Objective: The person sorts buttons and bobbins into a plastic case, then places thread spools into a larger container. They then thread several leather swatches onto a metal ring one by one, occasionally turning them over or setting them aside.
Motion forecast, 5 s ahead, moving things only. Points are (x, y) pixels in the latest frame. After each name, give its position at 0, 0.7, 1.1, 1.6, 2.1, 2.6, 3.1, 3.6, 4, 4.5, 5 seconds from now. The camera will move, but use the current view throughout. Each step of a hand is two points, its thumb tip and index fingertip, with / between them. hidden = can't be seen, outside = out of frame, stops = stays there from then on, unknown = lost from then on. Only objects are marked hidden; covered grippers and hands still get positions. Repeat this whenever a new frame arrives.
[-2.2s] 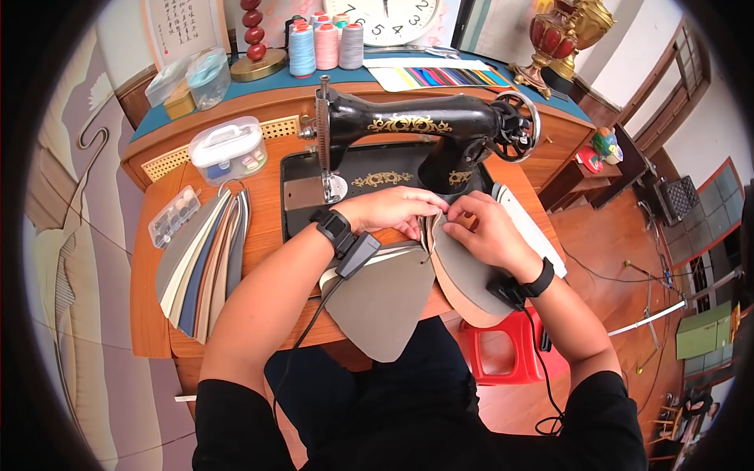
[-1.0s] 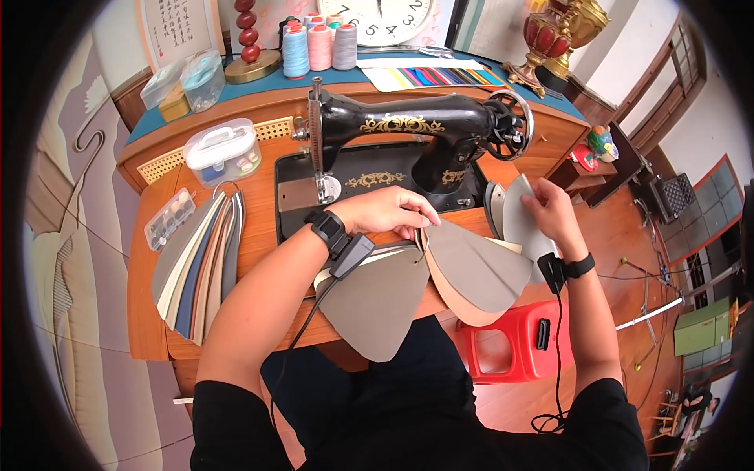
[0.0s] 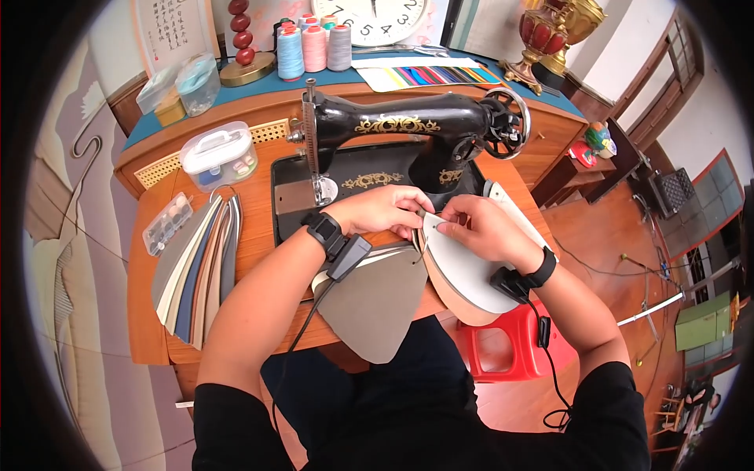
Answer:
left hand: (420, 222)/(431, 215) (421, 216)/(432, 211) (424, 225)/(431, 222) (425, 224)/(427, 218) (424, 225)/(425, 217) (422, 223)/(424, 217) (418, 220)/(423, 217) (409, 221)/(402, 215) (423, 273)/(418, 263) (413, 276)/(407, 270) (412, 275)/(404, 272)
right hand: (443, 227)/(449, 224) (441, 225)/(442, 221) (501, 201)/(502, 190) (511, 214)/(518, 207) (496, 232)/(498, 223) (442, 235)/(451, 233) (421, 223)/(440, 230) (423, 221)/(439, 228) (424, 219)/(437, 230) (436, 217)/(436, 217) (430, 221)/(427, 226)

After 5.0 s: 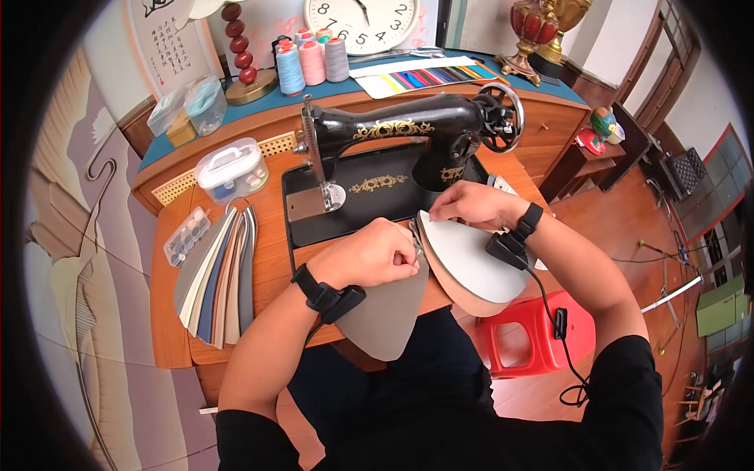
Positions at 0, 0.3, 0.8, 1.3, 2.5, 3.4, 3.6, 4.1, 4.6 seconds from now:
metallic silver leather swatch: (504, 188) (504, 188) (504, 188) (504, 188) (517, 220) (472, 268) (466, 268) stops
right hand: (433, 218)/(431, 223) (435, 221)/(436, 225) (437, 220)/(430, 217) (435, 224)/(420, 217) (512, 195)/(513, 186) (449, 227)/(449, 226) (441, 223)/(443, 221) (442, 229)/(430, 222) (439, 227)/(434, 220)

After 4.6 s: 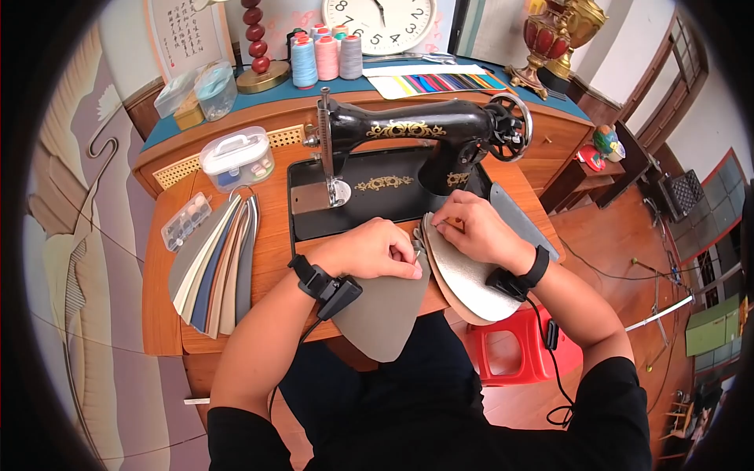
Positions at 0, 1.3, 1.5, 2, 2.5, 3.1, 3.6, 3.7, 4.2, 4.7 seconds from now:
metal ring with taupe leather swatches: (381, 309) (381, 309) (381, 308) (380, 308) (381, 306) (385, 302) (388, 301) (388, 301) (388, 298) (391, 260)
stack of gray and tan leather swatches: (463, 309) (463, 309) (463, 309) (463, 309) (464, 309) (466, 310) (466, 309) (466, 309) (470, 310) (448, 309)
blue-gray leather swatch: (518, 218) (535, 226) (482, 277) (478, 275) (486, 274) (494, 275) (496, 274) (496, 271) (501, 273) (491, 276)
left hand: (418, 276)/(405, 273) (418, 277)/(402, 273) (418, 275)/(404, 271) (417, 277)/(405, 272) (419, 272)/(408, 269) (428, 253)/(420, 254) (426, 256)/(418, 257) (425, 258)/(418, 259) (425, 245)/(417, 247) (397, 187)/(396, 196)
right hand: (444, 230)/(440, 222) (516, 192)/(514, 191) (450, 225)/(453, 219) (447, 227)/(440, 220) (444, 225)/(446, 222) (444, 230)/(441, 224) (442, 231)/(443, 227) (444, 229)/(442, 227) (456, 224)/(450, 217) (463, 183)/(456, 177)

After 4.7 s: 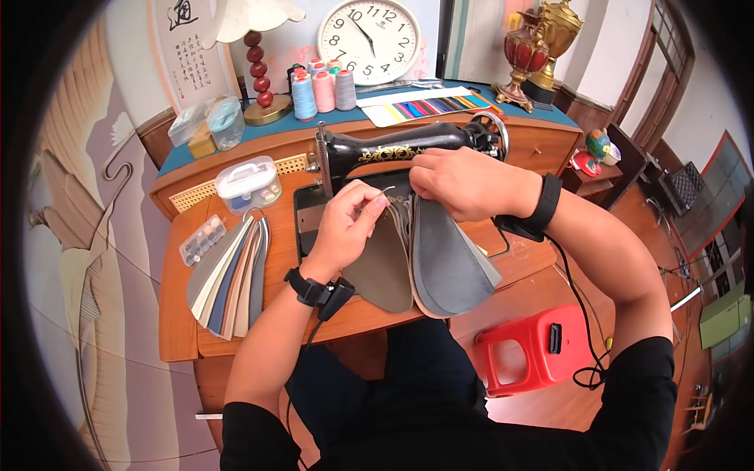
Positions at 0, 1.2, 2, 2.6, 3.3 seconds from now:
metal ring with taupe leather swatches: (382, 265) (380, 232) (374, 228) (378, 236) (369, 215)
stack of gray and tan leather swatches: (429, 301) (389, 276) hidden hidden hidden
blue-gray leather swatch: (450, 261) (414, 239) hidden hidden hidden
left hand: (384, 202)/(384, 210) (324, 179)/(333, 188) (356, 173)/(366, 174) (363, 184)/(367, 187) (341, 180)/(347, 183)
right hand: (439, 195)/(432, 189) (382, 179)/(385, 176) (385, 176)/(378, 171) (382, 185)/(376, 183) (362, 243)/(367, 170)

